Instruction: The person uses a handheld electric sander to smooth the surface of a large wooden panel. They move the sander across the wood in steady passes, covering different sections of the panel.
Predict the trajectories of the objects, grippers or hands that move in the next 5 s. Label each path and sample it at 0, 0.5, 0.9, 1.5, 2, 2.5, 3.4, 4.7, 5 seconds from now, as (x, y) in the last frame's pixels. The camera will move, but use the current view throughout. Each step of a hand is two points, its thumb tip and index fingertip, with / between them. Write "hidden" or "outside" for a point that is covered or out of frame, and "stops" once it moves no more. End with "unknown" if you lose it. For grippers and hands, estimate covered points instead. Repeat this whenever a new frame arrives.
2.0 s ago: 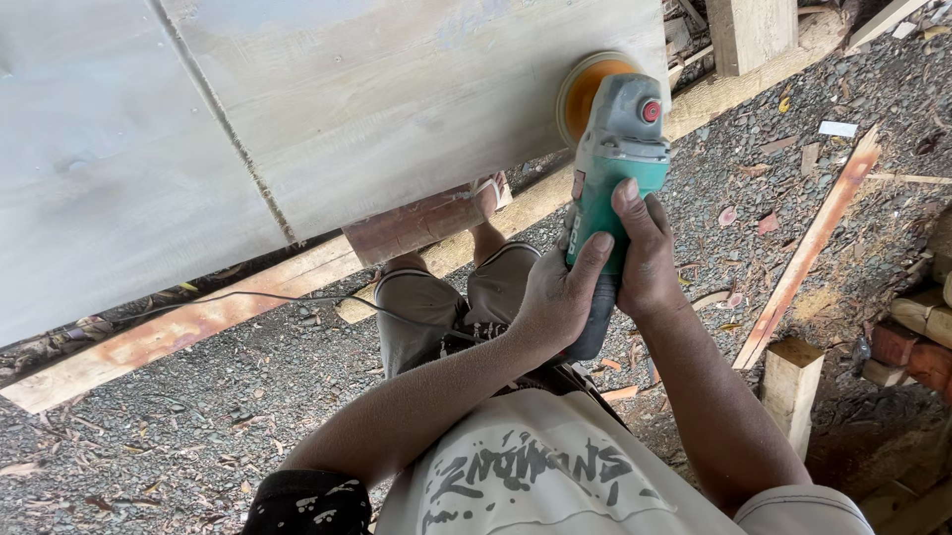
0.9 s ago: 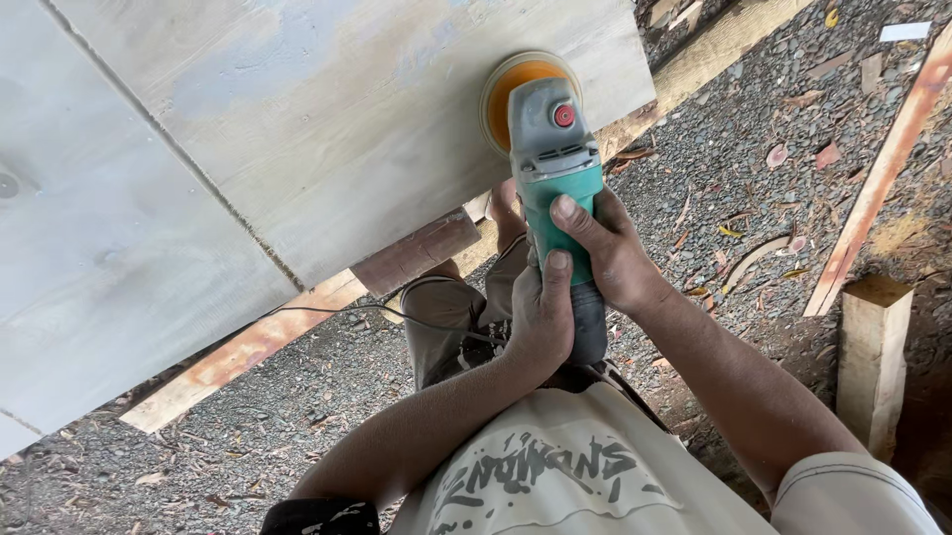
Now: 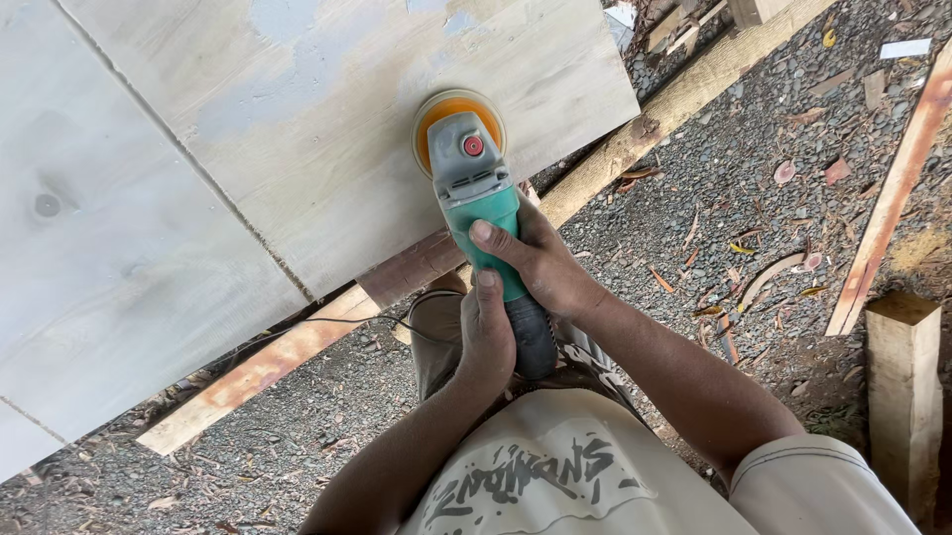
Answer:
green and grey electric sander: (485, 217) (528, 179) (534, 174) (540, 176) (523, 174) (494, 196) (502, 151) (455, 169) (444, 172)
left hand: (483, 271)/(525, 270) (514, 227)/(541, 228) (515, 226)/(540, 229) (523, 229)/(546, 234) (518, 226)/(552, 234) (508, 241)/(555, 233) (524, 198)/(569, 206) (470, 218)/(521, 205) (459, 223)/(514, 214)
right hand: (482, 224)/(483, 196) (537, 175)/(519, 170) (540, 172)/(516, 167) (543, 178)/(536, 178) (518, 173)/(505, 175) (486, 198)/(474, 199) (494, 160)/(486, 161) (432, 178)/(443, 170) (422, 178)/(440, 171)

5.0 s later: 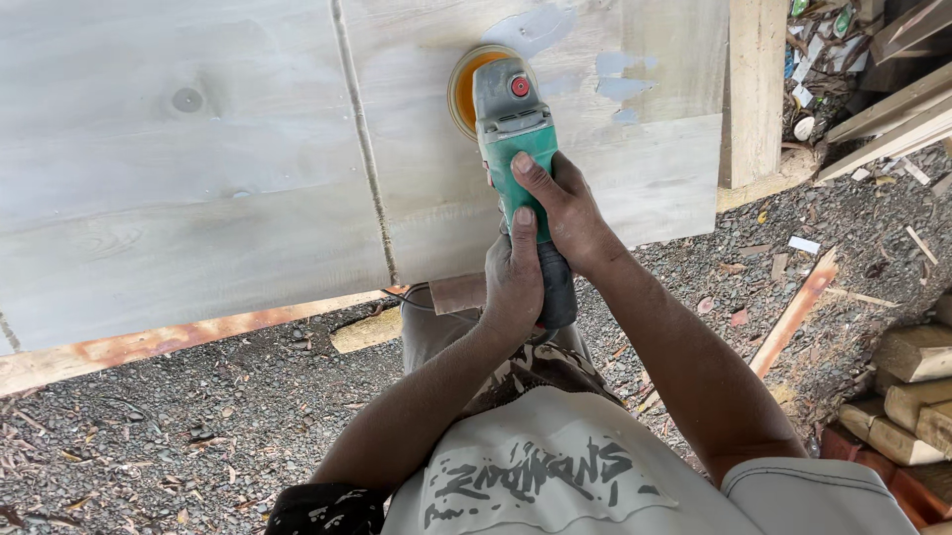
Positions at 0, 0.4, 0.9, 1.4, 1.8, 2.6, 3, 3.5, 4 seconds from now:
green and grey electric sander: (522, 163) (522, 160) (557, 155) (568, 140) (491, 169) (563, 180) (474, 208) (463, 213) (560, 193)
left hand: (521, 213)/(553, 230) (515, 209)/(545, 228) (549, 197)/(566, 221) (554, 181)/(568, 213) (480, 216)/(513, 244) (552, 218)/(562, 253) (467, 259)/(494, 271) (456, 260)/(498, 278) (543, 239)/(556, 267)
right hand: (525, 154)/(509, 164) (518, 151)/(505, 159) (565, 139)/(540, 153) (581, 121)/(549, 135) (502, 160)/(489, 159) (573, 162)/(543, 174) (470, 203)/(461, 201) (463, 213)/(458, 206) (565, 185)/(550, 195)

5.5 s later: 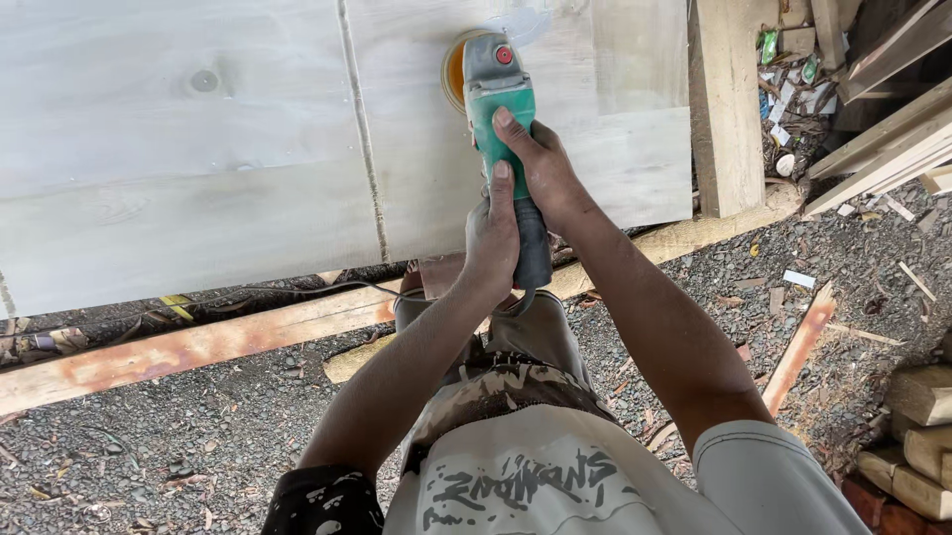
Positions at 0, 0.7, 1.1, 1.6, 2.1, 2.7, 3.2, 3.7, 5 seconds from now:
green and grey electric sander: (503, 137) (552, 148) (470, 140) (495, 139) (486, 135) (524, 100) (519, 131) (421, 141) outside
left hand: (499, 170)/(535, 206) (547, 180)/(563, 221) (456, 182)/(498, 215) (477, 171)/(507, 212) (466, 169)/(495, 212) (503, 132)/(523, 188) (502, 145)/(527, 189) (401, 180)/(454, 216) (406, 34)/(470, 87)
right hand: (503, 113)/(486, 139) (561, 117)/(529, 138) (468, 127)/(460, 145) (498, 119)/(483, 137) (495, 113)/(473, 129) (532, 76)/(502, 105) (529, 96)/(512, 113) (413, 136)/(405, 138) outside

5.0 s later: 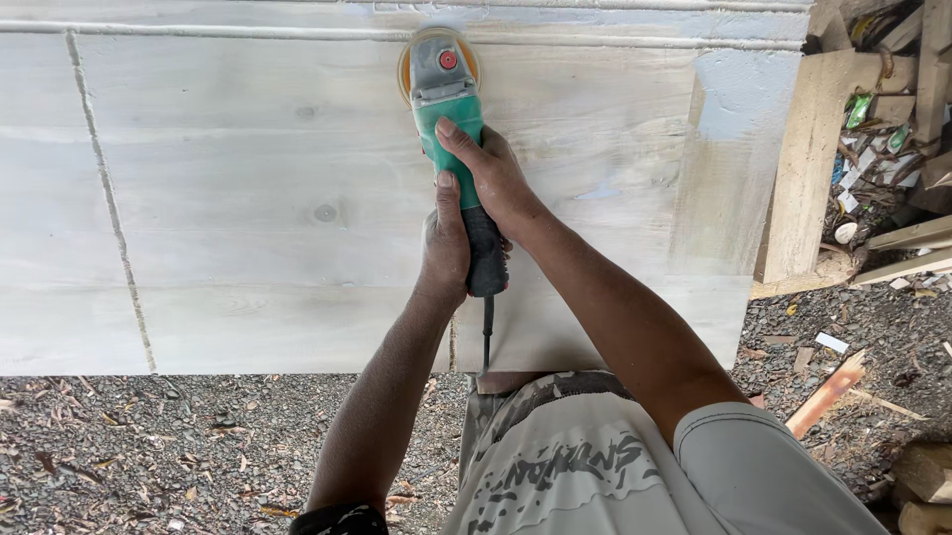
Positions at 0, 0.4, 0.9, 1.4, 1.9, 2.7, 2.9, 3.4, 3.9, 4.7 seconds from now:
green and grey electric sander: (452, 143) (448, 147) (456, 148) (512, 170) (558, 168) (540, 124) (541, 125) (546, 126) (521, 143) (561, 133)
left hand: (440, 176)/(496, 212) (432, 175)/(483, 216) (438, 175)/(483, 218) (492, 197)/(522, 240) (538, 191)/(552, 224) (516, 143)/(531, 192) (518, 143)/(530, 191) (522, 148)/(535, 199) (496, 173)/(526, 222) (537, 152)/(546, 210)
right hand: (445, 124)/(436, 141) (439, 124)/(437, 139) (447, 126)/(437, 145) (513, 157)/(500, 168) (565, 148)/(545, 166) (549, 105)/(539, 132) (550, 103)/(533, 125) (554, 108)/(546, 133) (528, 127)/(514, 142) (571, 117)/(563, 147)

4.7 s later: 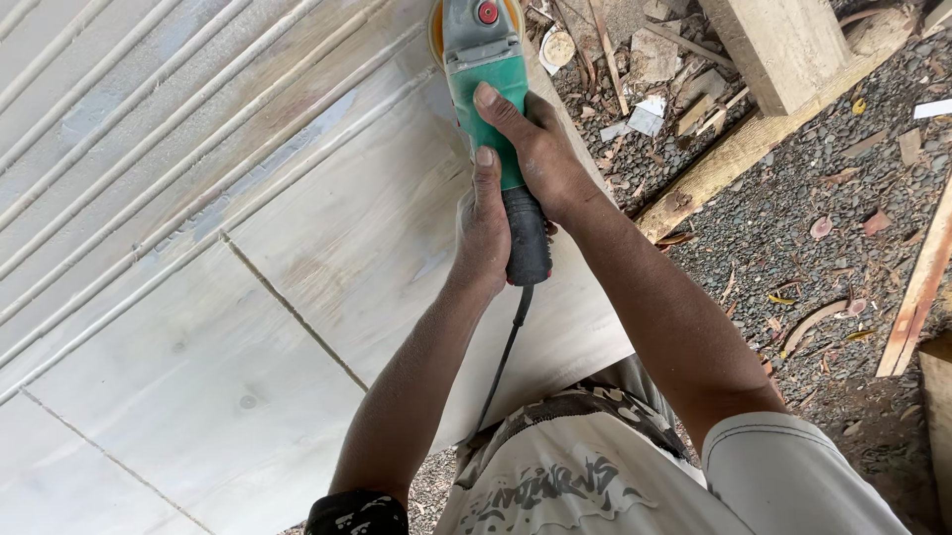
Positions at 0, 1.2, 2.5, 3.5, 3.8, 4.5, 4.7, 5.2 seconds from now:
green and grey electric sander: (492, 110) (425, 157) (492, 174) (501, 179) (468, 193) (492, 142) (495, 147) (484, 154)
left hand: (479, 157)/(533, 188) (419, 205)/(491, 216) (485, 214)/(538, 233) (490, 223)/(531, 234) (463, 238)/(518, 249) (484, 180)/(531, 206) (487, 185)/(534, 213) (475, 194)/(527, 217)
right hand: (487, 98)/(508, 109) (410, 146)/(430, 155) (487, 159)/(494, 168) (492, 172)/(494, 182) (461, 187)/(466, 187) (490, 127)/(509, 139) (495, 134)/(508, 140) (479, 140)/(487, 147)

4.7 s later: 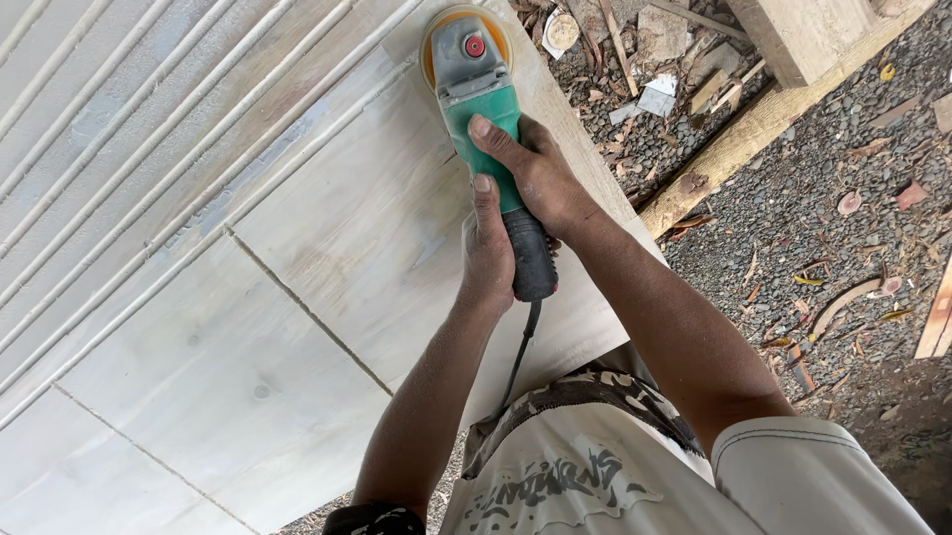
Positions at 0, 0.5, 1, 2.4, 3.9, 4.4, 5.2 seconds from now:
green and grey electric sander: (486, 134) (475, 142) (419, 194) (485, 135) (520, 181) (538, 204) (573, 234)
left hand: (478, 177)/(534, 200) (466, 187)/(527, 206) (415, 243)/(488, 243) (477, 181)/(533, 201) (504, 222)/(544, 249) (526, 241)/(556, 268) (549, 263)/(568, 280)
right hand: (482, 121)/(504, 122) (464, 131)/(481, 132) (402, 198)/(422, 193) (477, 126)/(503, 131) (521, 175)/(517, 177) (545, 199)/(537, 203) (581, 221)/(558, 230)

